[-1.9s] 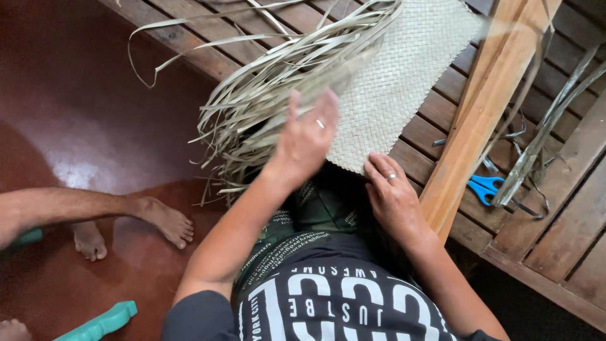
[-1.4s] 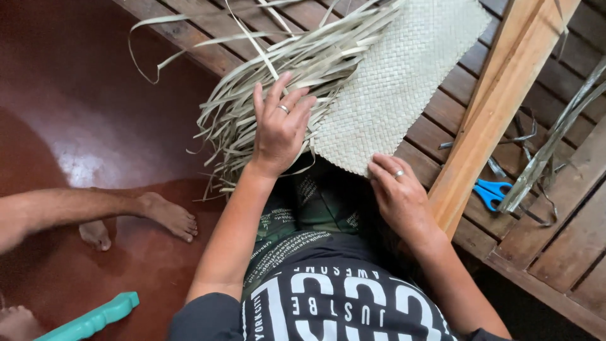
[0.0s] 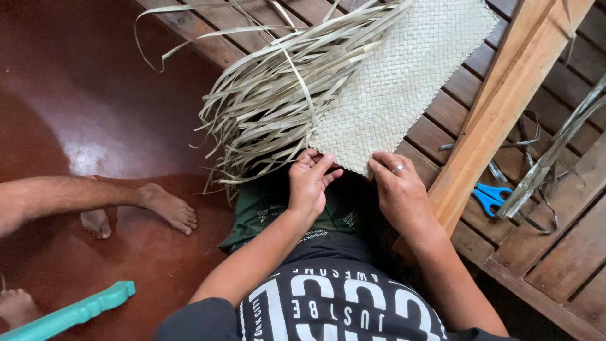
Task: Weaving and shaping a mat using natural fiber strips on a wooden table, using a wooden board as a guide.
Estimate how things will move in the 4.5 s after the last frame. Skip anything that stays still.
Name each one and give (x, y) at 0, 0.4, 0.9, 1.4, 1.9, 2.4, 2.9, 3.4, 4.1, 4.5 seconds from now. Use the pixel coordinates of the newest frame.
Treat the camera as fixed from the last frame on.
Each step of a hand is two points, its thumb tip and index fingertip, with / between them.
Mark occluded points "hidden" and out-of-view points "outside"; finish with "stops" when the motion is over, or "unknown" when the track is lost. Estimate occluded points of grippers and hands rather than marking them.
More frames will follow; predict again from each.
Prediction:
woven mat with loose fiber strips: (374, 81) (377, 77) (376, 71) (378, 74) (379, 73) stops
long wooden board: (502, 114) (505, 106) (508, 93) (503, 88) stops
long wooden board: (483, 99) (487, 93) (495, 81) (489, 79) stops
left hand: (331, 154)/(322, 152) (330, 155)/(323, 149) (329, 156)/(324, 150) (325, 147)/(321, 161) (328, 145)/(310, 168) (328, 146)/(318, 167) (329, 149)/(328, 163) (323, 156)/(320, 152) stops
right hand: (377, 173)/(370, 163) (372, 132)/(362, 129) (327, 109)/(322, 111) (325, 108)/(324, 99) (327, 94)/(322, 92) (326, 95)/(321, 90) (330, 92)/(321, 90) (324, 93)/(321, 90) (330, 100)/(332, 93) (324, 123)/(317, 107)

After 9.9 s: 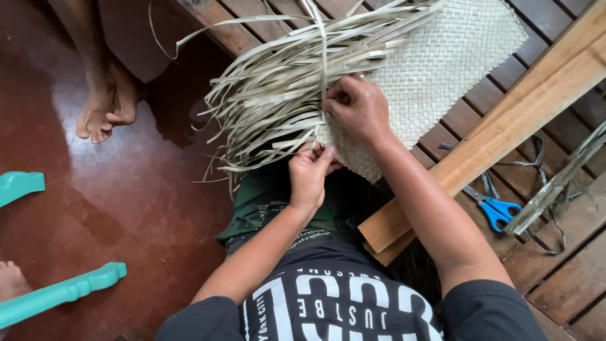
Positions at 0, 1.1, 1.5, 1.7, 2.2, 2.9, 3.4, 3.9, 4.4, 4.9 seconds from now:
left hand: (333, 145)/(328, 147) (332, 145)/(334, 150) (330, 145)/(332, 150) (328, 144)/(330, 147) (333, 147)/(329, 146) (321, 157)/(325, 156) (324, 167)/(320, 146) (326, 165)/(326, 154) (335, 149)/(332, 155) (331, 146)/(326, 153)
right hand: (326, 104)/(329, 97) (322, 127)/(322, 118) (323, 128)/(323, 117) (320, 125)/(323, 115) (319, 117)/(317, 110) (461, 125)/(459, 114) (466, 133)/(472, 130) (470, 131)/(472, 131) (467, 91)/(485, 67) (461, 73)/(499, 57)

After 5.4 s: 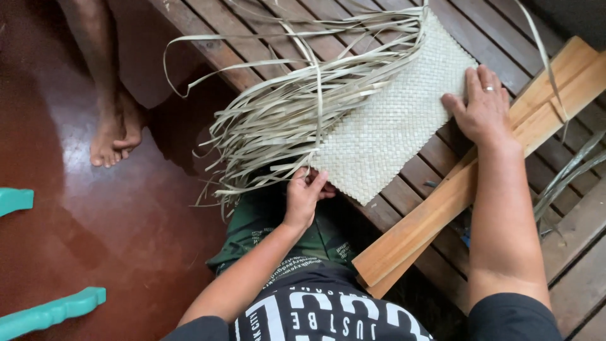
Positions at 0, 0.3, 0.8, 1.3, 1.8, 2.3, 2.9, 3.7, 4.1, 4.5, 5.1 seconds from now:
left hand: (326, 173)/(321, 173) (328, 173)/(324, 174) (349, 185)/(325, 174) (359, 194)/(327, 177) (361, 196)/(331, 168) (362, 195)/(333, 171) (326, 172)/(320, 173) (324, 169)/(321, 171) (324, 170)/(319, 167) (324, 167)/(318, 167) (289, 151)/(285, 138)
right hand: (446, 93)/(471, 66) (446, 93)/(474, 67) (447, 93)/(475, 67) (447, 93)/(474, 68) (448, 94)/(472, 69) (450, 93)/(473, 66) (375, 159)/(364, 158) (382, 157)/(372, 153) (339, 143)/(336, 136) (323, 139)/(328, 137) (326, 138)/(331, 138)

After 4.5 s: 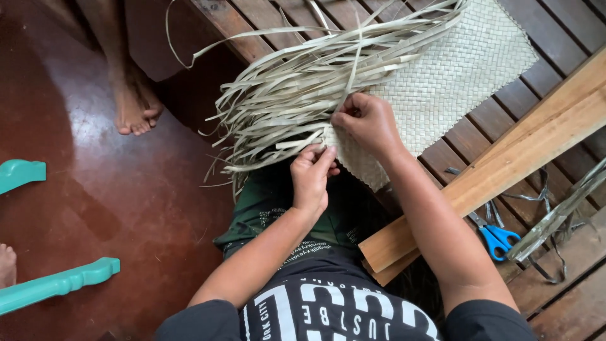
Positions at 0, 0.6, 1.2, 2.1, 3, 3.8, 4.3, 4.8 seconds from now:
left hand: (334, 148)/(327, 147) (297, 128)/(295, 114) (331, 157)/(328, 149) (332, 145)/(328, 146) (332, 147)/(326, 150) (333, 148)/(329, 152) (329, 145)/(330, 149) (328, 143)/(328, 146)
right hand: (335, 118)/(340, 116) (338, 117)/(344, 118) (339, 113)/(344, 113) (335, 112)/(338, 109) (471, 189)/(472, 198) (336, 131)/(326, 130) (329, 131)/(326, 120) (328, 124)/(328, 114)

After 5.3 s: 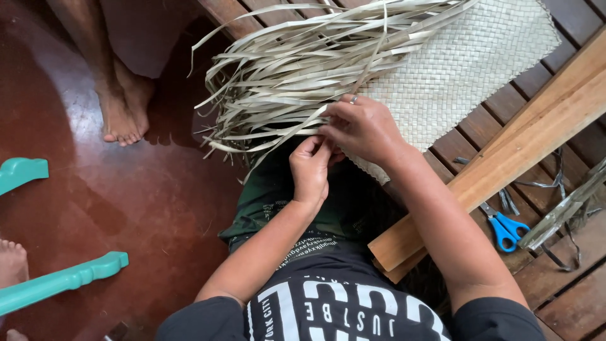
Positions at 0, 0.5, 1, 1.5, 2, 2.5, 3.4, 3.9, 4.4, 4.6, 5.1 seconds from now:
left hand: (333, 134)/(335, 139) (327, 126)/(323, 126) (327, 126)/(324, 123) (329, 125)/(326, 122) (326, 128)/(323, 124) (328, 127)/(324, 125) stops
right hand: (324, 128)/(326, 115) (330, 119)/(334, 111) (334, 115)/(337, 114) (332, 113)/(335, 113) (333, 110)/(335, 111) (350, 126)/(349, 118) (332, 114)/(331, 105) (329, 116)/(335, 107) (329, 110)/(334, 103) (329, 113)/(333, 105) (327, 115)/(333, 106)

